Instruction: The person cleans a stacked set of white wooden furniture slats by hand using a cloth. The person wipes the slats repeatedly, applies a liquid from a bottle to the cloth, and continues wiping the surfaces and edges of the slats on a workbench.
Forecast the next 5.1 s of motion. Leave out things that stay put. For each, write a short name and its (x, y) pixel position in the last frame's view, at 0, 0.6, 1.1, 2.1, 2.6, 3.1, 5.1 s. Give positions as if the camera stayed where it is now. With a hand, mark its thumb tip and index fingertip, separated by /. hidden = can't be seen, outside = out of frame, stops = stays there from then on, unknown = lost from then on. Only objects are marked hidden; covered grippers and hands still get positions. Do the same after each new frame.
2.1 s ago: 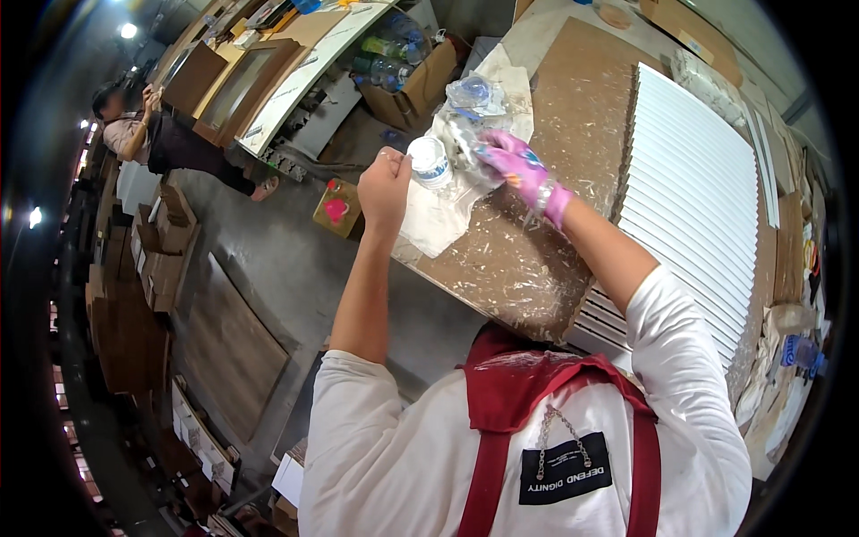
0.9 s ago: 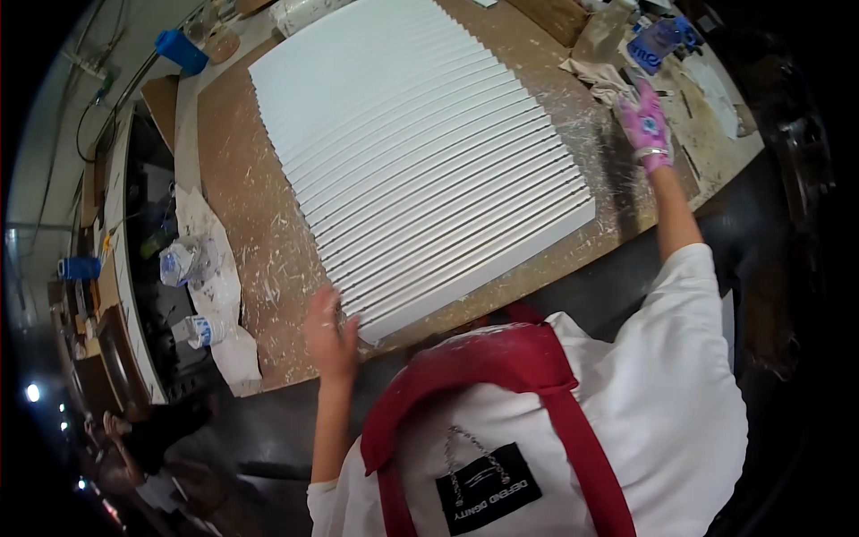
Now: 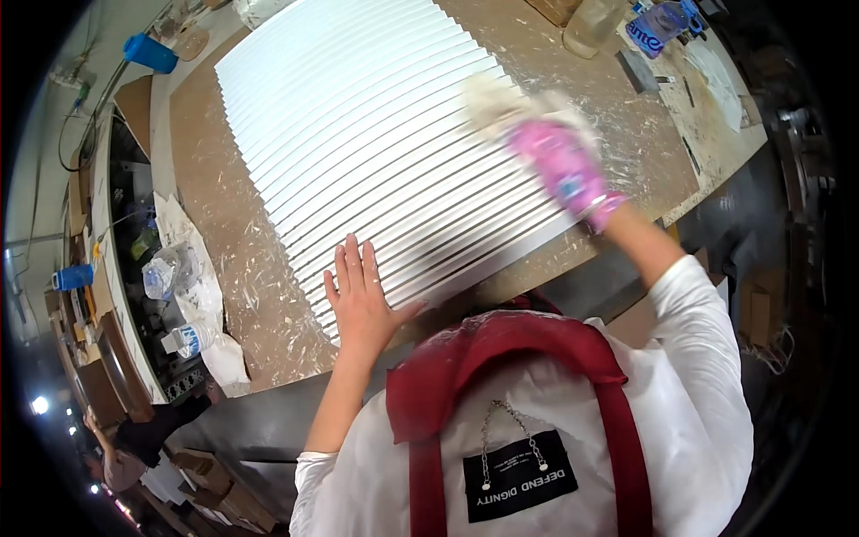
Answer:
off-white wiping cloth: (521, 113) (592, 131) (364, 223) (255, 206) (265, 163) (333, 87) (206, 89)
left hand: (412, 305)/(365, 244) (414, 299)/(362, 242) (405, 185)/(398, 152) (272, 223)/(273, 212) (289, 174)/(274, 162) (368, 109)/(352, 85) (198, 92)/(208, 91)
right hand: (532, 150)/(519, 144) (592, 162)/(585, 142) (484, 262)/(473, 162) (480, 224)/(466, 156) (454, 124)/(452, 77) (456, 125)/(452, 79) (404, 72)/(400, 40)

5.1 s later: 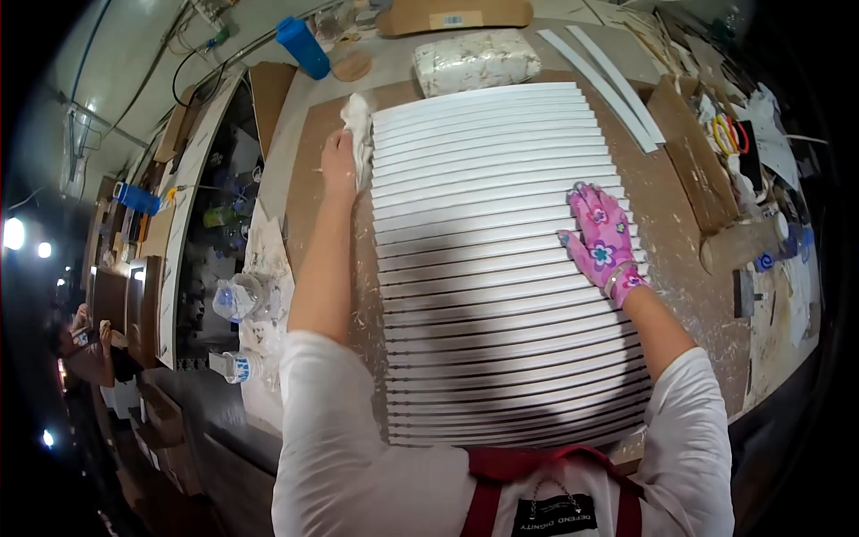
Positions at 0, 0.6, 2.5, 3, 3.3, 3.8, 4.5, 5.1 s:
off-white wiping cloth: (357, 132) (626, 289) (716, 348) (715, 369) (742, 352) (766, 348) (726, 362) (716, 344)
clear bottle with white cap: (740, 246) (740, 246) (740, 246) (740, 246) (740, 218) (731, 318) (742, 316) (735, 280)
left hand: (346, 129)/(357, 132) (615, 250)/(616, 238) (731, 299)/(724, 308) (737, 269)/(729, 247) (735, 250)/(722, 207) (713, 324)/(734, 299) (735, 317)/(747, 324) (725, 279)/(743, 282)
right hand: (568, 235)/(577, 197) (643, 289)/(631, 297) (729, 372)/(730, 354) (740, 376)/(729, 351) (750, 375)/(750, 352) (753, 378)/(762, 351) (739, 370)/(739, 348) (730, 352)/(723, 329)

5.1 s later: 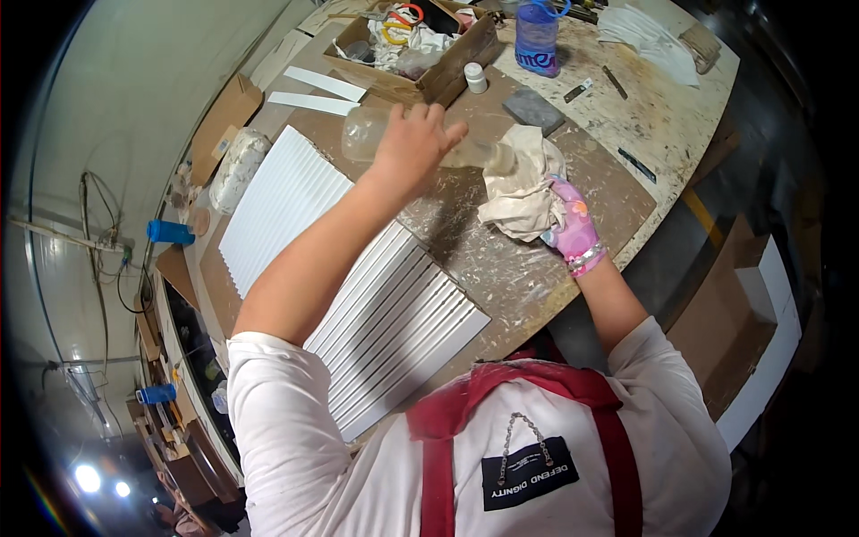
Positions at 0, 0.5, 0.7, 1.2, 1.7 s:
off-white wiping cloth: (523, 185) (516, 180) (507, 169) (537, 166) (484, 219)
clear bottle with white cap: (423, 144) (413, 141) (420, 145) (432, 99) (418, 111)
left hand: (428, 148)/(457, 126) (413, 145)/(446, 124) (436, 151)/(440, 116) (460, 108)/(421, 84) (425, 177)/(468, 167)
right hand: (548, 176)/(525, 165) (547, 173)/(521, 161) (537, 176)/(529, 160) (589, 154)/(561, 141) (521, 185)/(491, 190)

